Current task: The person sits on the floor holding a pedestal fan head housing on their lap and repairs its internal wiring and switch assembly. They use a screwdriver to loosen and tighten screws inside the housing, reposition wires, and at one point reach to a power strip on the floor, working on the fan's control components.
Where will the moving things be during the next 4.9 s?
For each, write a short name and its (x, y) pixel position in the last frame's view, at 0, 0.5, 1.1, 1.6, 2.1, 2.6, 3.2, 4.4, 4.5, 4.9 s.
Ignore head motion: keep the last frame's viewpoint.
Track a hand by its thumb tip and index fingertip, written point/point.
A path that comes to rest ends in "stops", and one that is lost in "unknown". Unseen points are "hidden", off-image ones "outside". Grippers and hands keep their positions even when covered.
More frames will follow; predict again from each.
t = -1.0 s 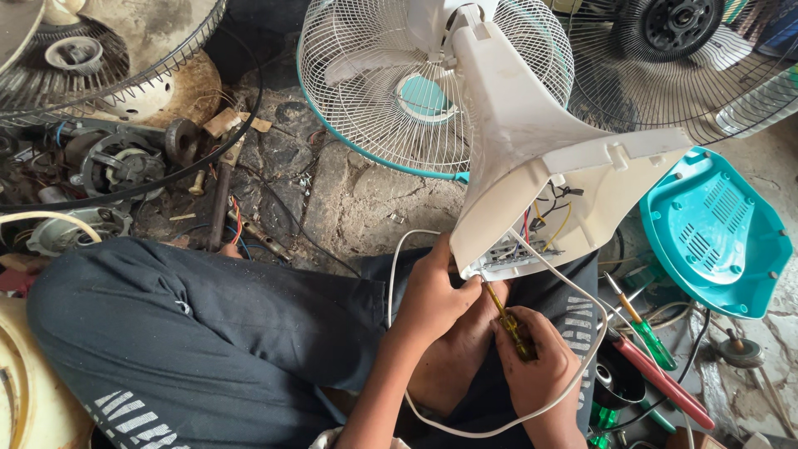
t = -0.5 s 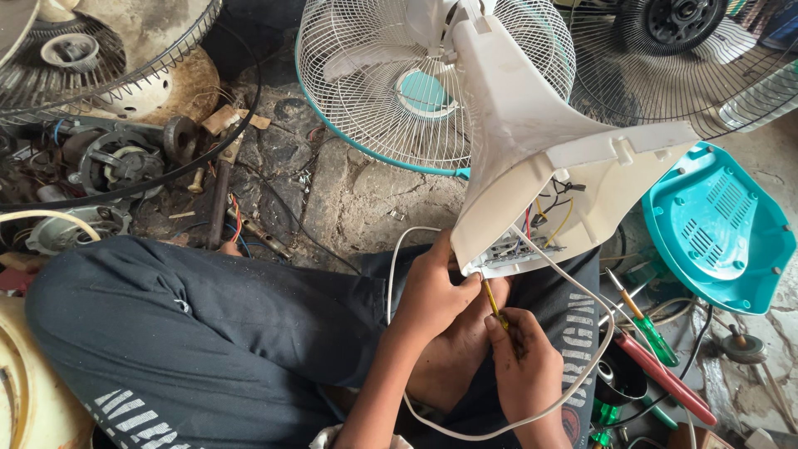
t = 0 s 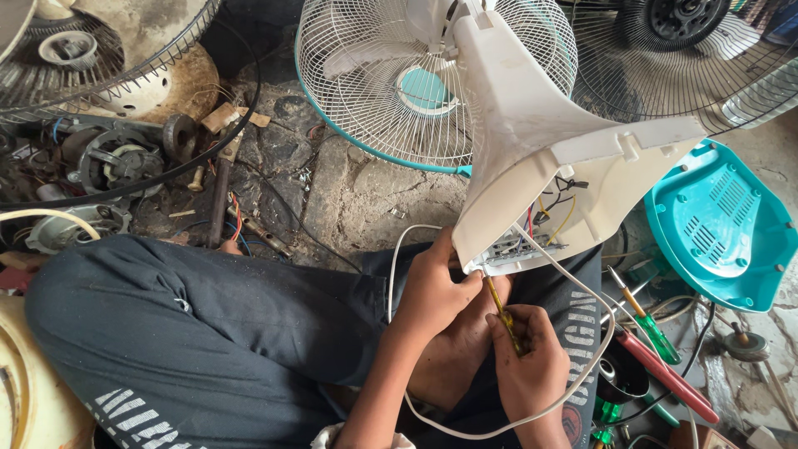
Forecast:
white and teal fan: (520, 121) (521, 121) (505, 125) (504, 131) (499, 123) (491, 124) (469, 139) (469, 151) (467, 150) (474, 149)
yellow-handled screwdriver: (507, 323) (503, 318) (518, 338) stops
left hand: (480, 271)/(472, 237) (478, 272)/(471, 239) (425, 216)/(461, 232) (427, 217)/(460, 208) (431, 212)/(468, 203) (426, 214)/(460, 203) (406, 249)/(424, 234) (420, 272)/(424, 252) (416, 268)/(423, 249) (408, 248)/(437, 234)
right hand: (492, 319)/(506, 314) (493, 318)/(493, 315) (620, 279)/(598, 273) (605, 220)/(566, 199) (600, 217)/(561, 194) (601, 220)/(559, 197) (581, 249)/(546, 227) (594, 255)/(554, 232) stops

